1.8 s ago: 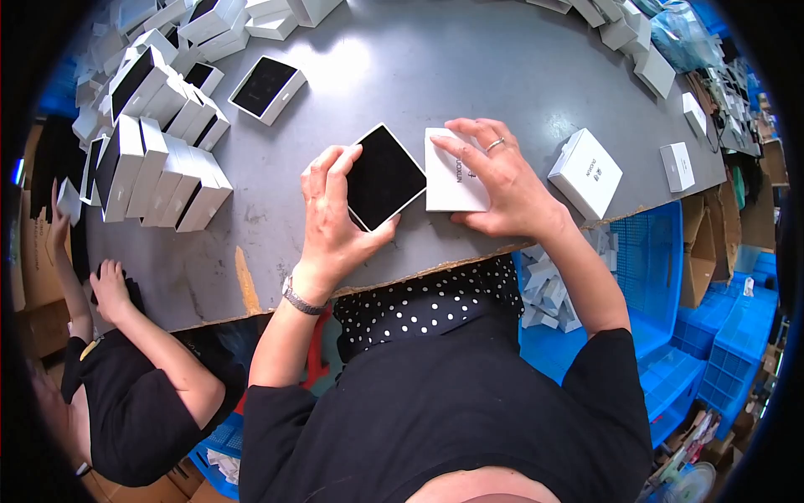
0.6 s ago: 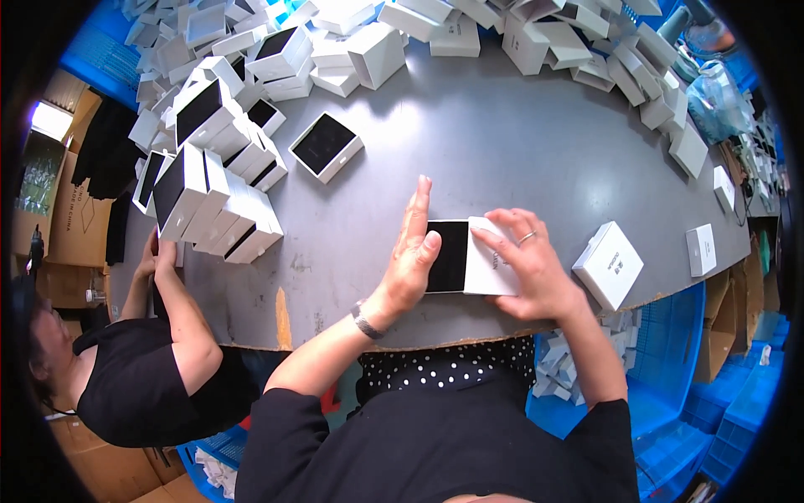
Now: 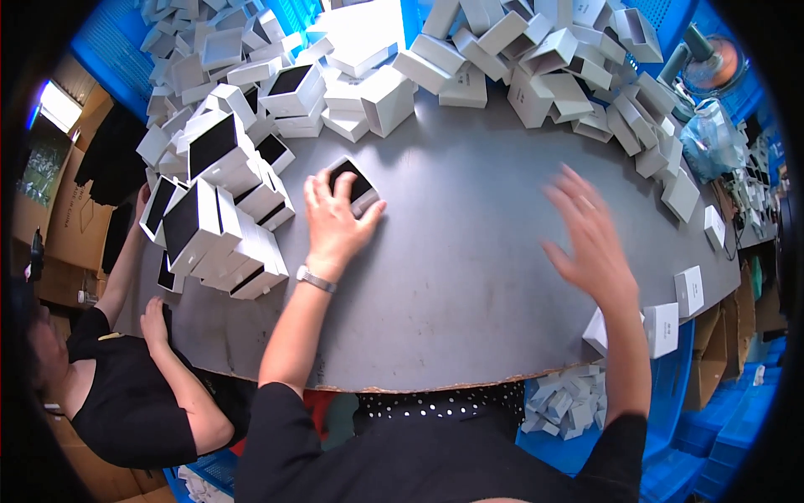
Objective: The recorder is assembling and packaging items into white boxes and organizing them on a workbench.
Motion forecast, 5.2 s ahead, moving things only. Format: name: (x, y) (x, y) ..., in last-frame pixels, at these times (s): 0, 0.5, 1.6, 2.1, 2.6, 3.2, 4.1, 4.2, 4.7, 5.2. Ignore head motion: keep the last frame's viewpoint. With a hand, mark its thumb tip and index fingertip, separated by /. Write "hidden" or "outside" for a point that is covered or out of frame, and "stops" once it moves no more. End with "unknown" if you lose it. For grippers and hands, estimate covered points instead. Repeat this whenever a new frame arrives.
white tray with black insert: (352, 186) (369, 270) (395, 292) hidden hidden hidden hidden hidden hidden hidden
white printed box sleeve: (462, 86) (419, 174) (434, 283) (613, 295) hidden hidden hidden hidden hidden hidden
white tray with black insert: (191, 224) (191, 224) (191, 224) (191, 224) (270, 240) (425, 303) (445, 307) (446, 311) (454, 325) (458, 333)
white printed box sleeve: hidden hidden (470, 114) (470, 114) (456, 110) (527, 288) (513, 324) (513, 319) (507, 327) (507, 329)
white tray with black insert: (220, 231) (220, 231) (220, 231) (267, 229) (318, 227) (309, 255) stops
white printed box sleeve: hidden hidden (477, 156) (477, 156) (458, 155) (523, 202) stops
left hand: (379, 207)/(349, 178) (374, 310)/(375, 285) (408, 314)/(366, 238) (258, 246)/(202, 215) (302, 273)/(272, 267) (417, 334)/(405, 308) (436, 335)/(446, 293) (436, 342)/(450, 299) (443, 355)/(462, 308) (449, 329)/(450, 273)
right hand: (552, 246)/(547, 193) (438, 194)/(420, 175) (439, 311)/(421, 252) (605, 311)/(625, 271) (438, 139)/(448, 100) (548, 326)/(542, 289) (508, 349)/(507, 330) (505, 345)/(507, 327) (508, 355)/(507, 340) (510, 357)/(503, 336)

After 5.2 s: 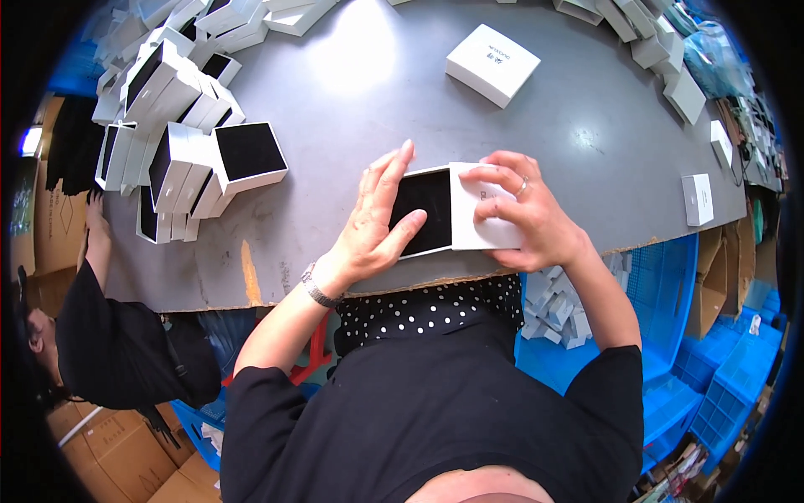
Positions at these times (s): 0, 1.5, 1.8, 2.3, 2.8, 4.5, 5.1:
white printed box sleeve: (486, 206) (637, 242) (637, 242) (637, 242) (637, 242) hidden hidden
white tray with black insert: (249, 155) (315, 187) (383, 205) (390, 221) hidden hidden hidden
white printed box sleeve: (492, 64) (503, 148) (457, 209) (448, 217) (457, 192) hidden hidden
white tray with black insert: (170, 166) (170, 166) (170, 166) (170, 166) (170, 166) (408, 198) (376, 203)
white printed box sleeve: hidden hidden hidden hidden hidden (482, 147) (447, 138)
left hand: (417, 213)/(407, 144) (331, 233)/(324, 156) (390, 249)/(370, 161) (396, 253)/(397, 174) (381, 185)/(327, 117) (401, 241)/(405, 206) (377, 247)/(371, 209)
right hand: (496, 245)/(484, 217) (490, 185)/(498, 158) (477, 243)/(457, 212) (466, 245)/(445, 219) (467, 229)/(435, 187) (542, 150)/(533, 104) (441, 204)/(443, 125)

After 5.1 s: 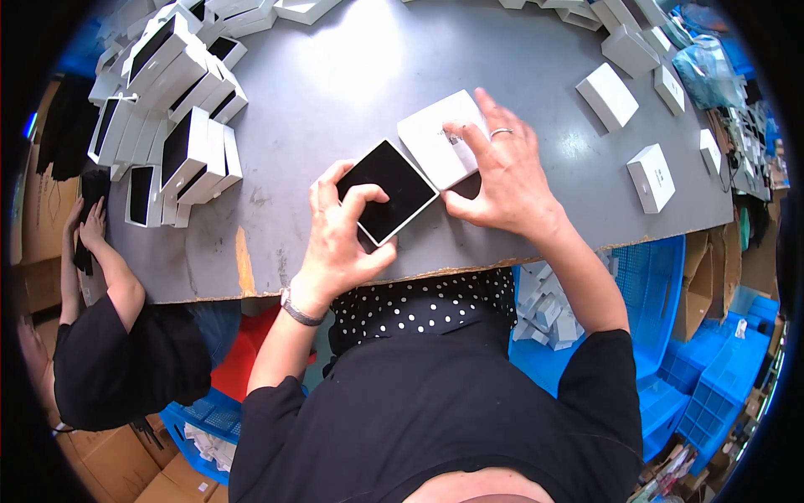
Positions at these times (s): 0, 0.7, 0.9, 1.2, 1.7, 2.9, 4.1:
white tray with black insert: (386, 191) (359, 194) (366, 210) hidden hidden hidden hidden
white printed box sleeve: (446, 138) (442, 186) (437, 197) (438, 204) (651, 234) (651, 234) hidden
white tray with black insert: (185, 151) (185, 151) (185, 151) (185, 151) (187, 140) (386, 176) hidden
white printed box sleeve: (607, 96) (607, 96) (607, 96) (607, 96) (607, 96) (467, 177) hidden
white tray with black insert: (210, 161) (210, 161) (210, 161) (210, 161) (210, 161) (210, 161) (235, 158)
white tray with black insert: (230, 161) (230, 161) (230, 161) (230, 161) (230, 161) (230, 161) (266, 165)
left hand: (380, 238)/(377, 199) (363, 235)/(351, 196) (365, 252)/(368, 211) (413, 211)/(371, 128) (197, 155)/(167, 148) (385, 218)/(377, 165) (258, 184)/(224, 160)
right hand: (445, 198)/(452, 121) (449, 223)/(428, 183) (450, 231)/(427, 195) (441, 236)/(404, 192) (589, 121)/(621, 84) (472, 220)/(459, 153) outside

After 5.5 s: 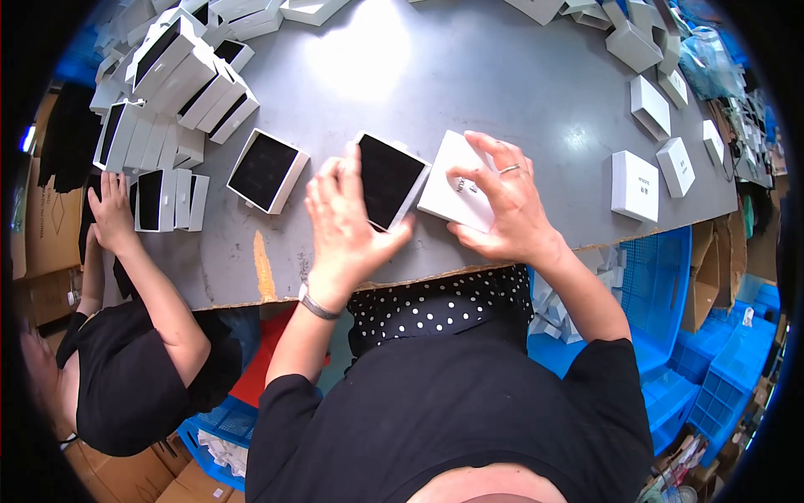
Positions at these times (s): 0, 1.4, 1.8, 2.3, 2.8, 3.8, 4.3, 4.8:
white tray with black insert: (389, 180) (455, 202) hidden hidden hidden hidden hidden hidden
white printed box sleeve: (459, 182) (486, 205) (577, 174) hidden hidden hidden hidden hidden
white tray with black insert: (268, 171) (268, 171) (268, 171) (365, 171) (478, 165) hidden hidden hidden
white printed box sleeve: (649, 107) (649, 107) (649, 107) (617, 90) (570, 170) (508, 197) hidden hidden
white tray with black insert: (165, 53) (165, 53) (165, 53) (165, 53) (165, 53) (165, 53) (169, 49) (329, 143)
white printed box sleeve: hidden hidden hidden hidden hidden hidden outside (426, 9)
left hand: (402, 223)/(352, 147) (474, 261)/(451, 135) (317, 185)/(272, 129) (370, 205)/(348, 137) (462, 203)/(469, 123) (519, 219)/(486, 114) (208, 58)/(152, 59) (337, 194)/(315, 162)
right hand: (468, 223)/(455, 177) (488, 243)/(472, 202) (561, 208)/(568, 165) (613, 99)/(622, 70) (557, 217)/(576, 164) (505, 227)/(504, 170) (502, 72)/(502, 26) (445, 17)/outside

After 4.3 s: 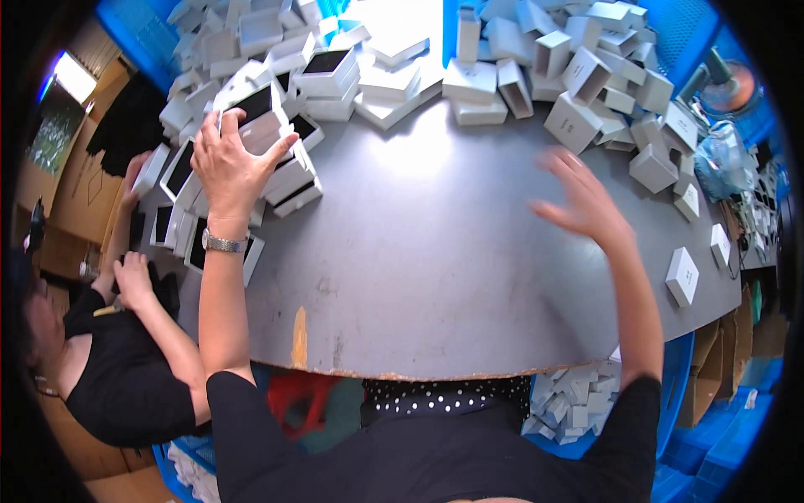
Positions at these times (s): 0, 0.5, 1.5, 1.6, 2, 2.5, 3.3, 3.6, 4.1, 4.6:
white tray with black insert: (258, 116) (386, 258) (440, 321) (441, 318) (437, 319) hidden hidden hidden hidden hidden
white printed box sleeve: (469, 82) (478, 109) (497, 316) (496, 313) (493, 319) (462, 318) (647, 336) stops
white tray with black insert: hidden (261, 136) (261, 136) (261, 136) (261, 136) (261, 136) hidden hidden (497, 297) (475, 309)
white printed box sleeve: (480, 111) (480, 137) (530, 206) (530, 206) (530, 206) (530, 206) (520, 228) (573, 313) (596, 288) (584, 274)
left hand: (290, 139)/(239, 116) (382, 298)/(370, 270) (426, 348)/(438, 318) (426, 348)/(439, 316) (436, 333)/(426, 254) (449, 300)/(447, 242) (300, 116)/(268, 111) (372, 175)/(352, 171) (467, 349)/(492, 325) (476, 345)/(470, 275)
right hand: (535, 210)/(541, 164) (495, 145)/(486, 119) (504, 345)/(500, 317) (505, 347)/(500, 318) (497, 353)/(489, 324) (472, 352)/(455, 320) (498, 267)/(510, 222) (538, 334)/(575, 299) (631, 299)/(629, 291) (587, 289)/(602, 262)

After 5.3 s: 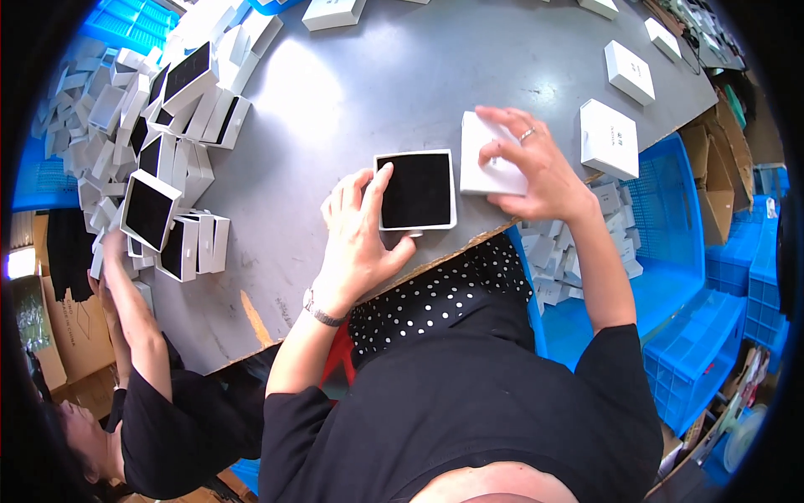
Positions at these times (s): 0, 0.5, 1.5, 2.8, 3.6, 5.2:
white tray with black insert: (415, 191) (397, 204) (388, 211) hidden hidden hidden
white printed box sleeve: (492, 155) (473, 190) (414, 209) hidden hidden hidden
white printed box sleeve: (662, 39) (662, 39) hidden (631, 16) hidden hidden
white printed box sleeve: hidden hidden hidden (331, 6) (331, 6) (329, 32)
left hand: (412, 243)/(384, 162) (395, 245)/(390, 172) (385, 233)/(343, 130) (418, 180)/(395, 125) (439, 157)/(413, 110) (441, 133)/(417, 105)
right hand: (496, 187)/(484, 154) (482, 226)/(467, 193) (417, 244)/(395, 221) (604, 15)/(617, 13) outside (309, 49)/(294, 43)

